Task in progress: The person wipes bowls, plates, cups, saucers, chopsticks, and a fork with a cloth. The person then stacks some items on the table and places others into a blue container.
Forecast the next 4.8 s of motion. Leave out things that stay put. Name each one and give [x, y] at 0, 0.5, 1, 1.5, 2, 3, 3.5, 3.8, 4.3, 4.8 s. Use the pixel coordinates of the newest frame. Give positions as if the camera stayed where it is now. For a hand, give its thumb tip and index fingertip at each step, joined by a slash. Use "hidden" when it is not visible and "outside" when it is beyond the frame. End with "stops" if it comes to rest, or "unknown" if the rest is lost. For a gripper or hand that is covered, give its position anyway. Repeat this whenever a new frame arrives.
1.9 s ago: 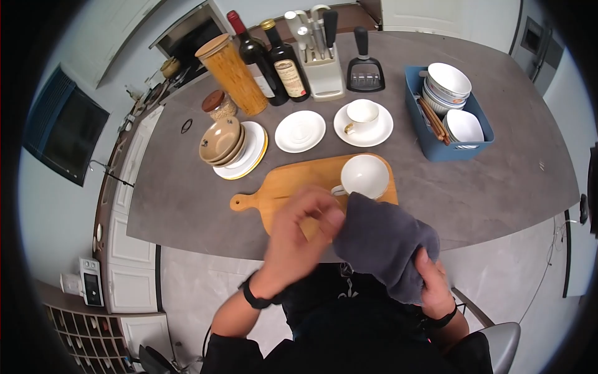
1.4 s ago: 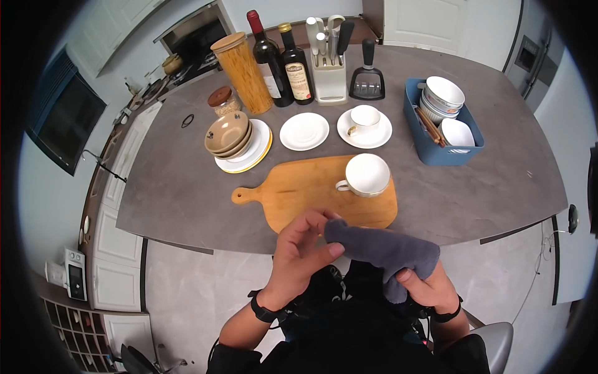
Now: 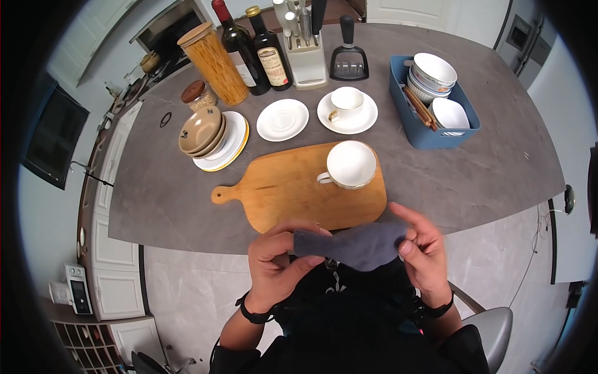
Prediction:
dark gray cloth: [353, 246] [350, 249] [353, 244] [357, 260] [359, 256] [354, 247] [380, 257] [391, 226] [406, 240] [390, 249]
left hand: [325, 257]/[317, 252] [327, 269]/[312, 266] [319, 253]/[306, 247] [325, 262]/[345, 252] [346, 287]/[356, 280] [325, 258]/[315, 252] [352, 215]/[330, 193] [351, 189]/[345, 179] [372, 226]/[369, 208] [359, 240]/[353, 225]
right hand: [400, 246]/[398, 205] [385, 259]/[381, 228] [392, 248]/[389, 227] [398, 261]/[404, 228] [418, 261]/[375, 240] [381, 269]/[393, 214] [419, 269]/[380, 231] [423, 230]/[395, 212] [443, 238]/[402, 223] [406, 270]/[401, 233]

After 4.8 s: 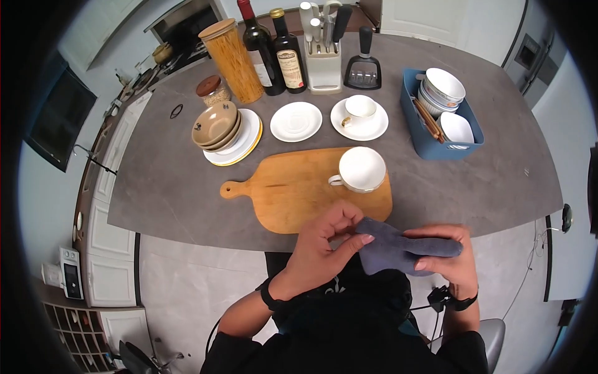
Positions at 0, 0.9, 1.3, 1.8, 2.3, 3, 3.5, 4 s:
dark gray cloth: [397, 249] [421, 226] [421, 225] [417, 229] [408, 222] [418, 214] [363, 207] [323, 212]
wide white teacup: [362, 170] [289, 109] [294, 112] stops
white cup with gold handle: [360, 110] [360, 110] [360, 110] [360, 110] [360, 110] [365, 109] [364, 151] [359, 233]
left hand: [369, 239]/[364, 224] [286, 127]/[284, 120] [289, 127]/[289, 121] [294, 130]/[295, 122] [383, 175]/[380, 160] [358, 122]/[360, 114] [368, 241]/[364, 231] [347, 262]/[348, 252]
right hand: [412, 269]/[408, 234] [452, 216]/[433, 205] [453, 215]/[435, 205] [448, 219]/[428, 208] [437, 211]/[418, 199] [457, 211]/[426, 196] [361, 225]/[357, 189] [373, 197]/[340, 207]

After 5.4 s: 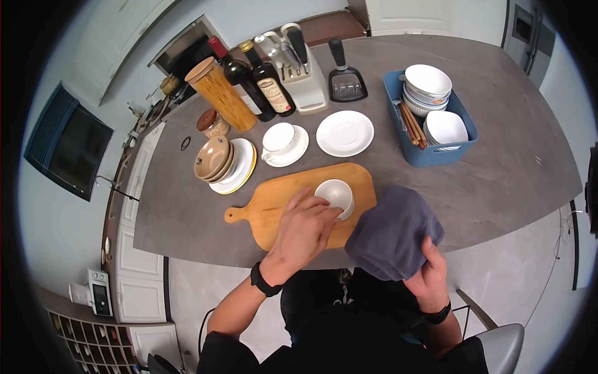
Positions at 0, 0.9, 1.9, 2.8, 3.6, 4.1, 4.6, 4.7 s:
dark gray cloth: [393, 234] [411, 248] [271, 234] [280, 236] [353, 241] [340, 318] [384, 288] [392, 288]
white saucer: [345, 134] [351, 130] [309, 237] [306, 227] [257, 238] [303, 280] [335, 121] [341, 124]
left hand: [336, 221]/[339, 210] [332, 118]/[319, 114] [209, 250]/[267, 214] [223, 250]/[275, 213] [222, 237]/[241, 213] [283, 254]/[287, 220] [314, 119]/[321, 110] [323, 124]/[328, 115]
right hand: [432, 236]/[404, 213] [438, 249]/[423, 231] [277, 285]/[227, 242] [289, 279]/[247, 236] [369, 236]/[341, 211] [349, 281]/[340, 250] [415, 270]/[391, 265] [421, 272]/[399, 265]

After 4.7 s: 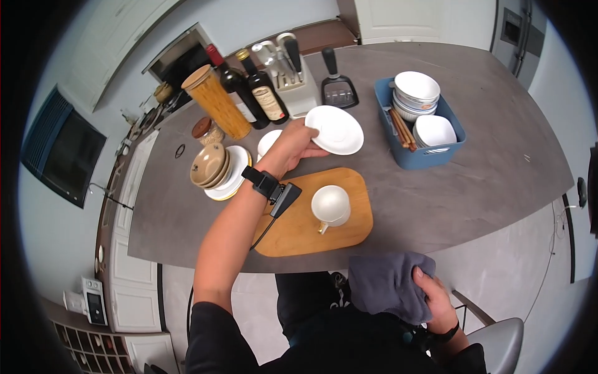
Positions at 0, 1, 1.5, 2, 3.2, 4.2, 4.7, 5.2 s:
dark gray cloth: [389, 285] [422, 237] [414, 216] [414, 215] [415, 214] [281, 248] [312, 228] [313, 244]
white cup with gold handle: [331, 206] [331, 206] [330, 126] [339, 127] hidden [332, 130] stops
white bowl with gray floral pattern: [417, 88] [417, 88] [417, 88] [417, 88] [424, 87] [287, 259] [255, 220] [283, 210]
left hand: [317, 131]/[322, 122] [328, 174]/[311, 158] [335, 144]/[328, 112] [340, 142]/[336, 112] [423, 97]/[423, 93] [287, 269]/[287, 253] [246, 249]/[245, 232] [292, 252]/[296, 234]
right hand: [416, 267]/[394, 263] [457, 224]/[431, 215] [449, 200]/[428, 194] [448, 195]/[422, 199] [439, 194]/[419, 195] [270, 243]/[265, 216] [306, 205]/[298, 199] [299, 226]/[307, 207]

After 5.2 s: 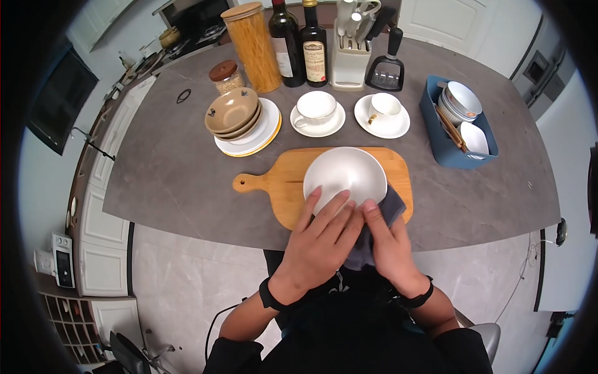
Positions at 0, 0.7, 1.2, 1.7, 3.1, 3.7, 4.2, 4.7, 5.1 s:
dark gray cloth: [376, 224] [387, 172] [368, 241] [349, 216] [433, 223] [422, 261] [420, 257] [440, 282] [435, 280]
white bowl with gray floral pattern: [345, 180] [337, 216] [330, 220] [334, 250] [341, 169] stops
left hand: [350, 232]/[360, 211] [307, 237]/[327, 193] [355, 264]/[324, 182] [345, 254]/[347, 209] [327, 171]/[315, 150] [404, 248]/[395, 247] [394, 228]/[402, 225] [423, 290]/[433, 269] [400, 292]/[414, 281]
right hand: [371, 202]/[367, 182] [368, 248]/[363, 192] [385, 226]/[351, 229] [360, 275]/[340, 207] [484, 207]/[441, 195] [465, 231]/[417, 231] [445, 272]/[436, 251] [454, 294]/[444, 281] [458, 290]/[448, 274]

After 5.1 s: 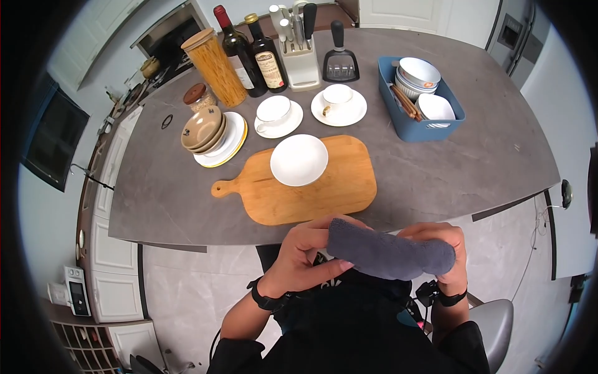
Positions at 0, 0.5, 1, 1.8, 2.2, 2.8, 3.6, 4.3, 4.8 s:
dark gray cloth: [388, 252] [380, 246] [391, 227] [440, 181] [439, 182] [351, 228] [361, 242] [383, 278] [386, 255]
white bowl with orange pattern: [419, 72] [419, 72] [419, 72] [425, 72] [431, 55] [417, 100] [369, 209] [376, 221] [316, 228]
left hand: [349, 267]/[360, 254] [341, 264]/[351, 239] [371, 220]/[362, 219] [421, 80]/[425, 74] [427, 65]/[426, 64] [347, 254]/[354, 230] [357, 249]/[356, 242] [365, 270]/[368, 252] [310, 248]/[300, 209]
right hand: [419, 262]/[405, 246] [417, 233]/[404, 224] [432, 226]/[397, 200] [458, 180]/[442, 167] [457, 181]/[441, 169] [344, 251]/[337, 209] [389, 215]/[368, 208] [385, 243]/[377, 226] [407, 235]/[392, 219]

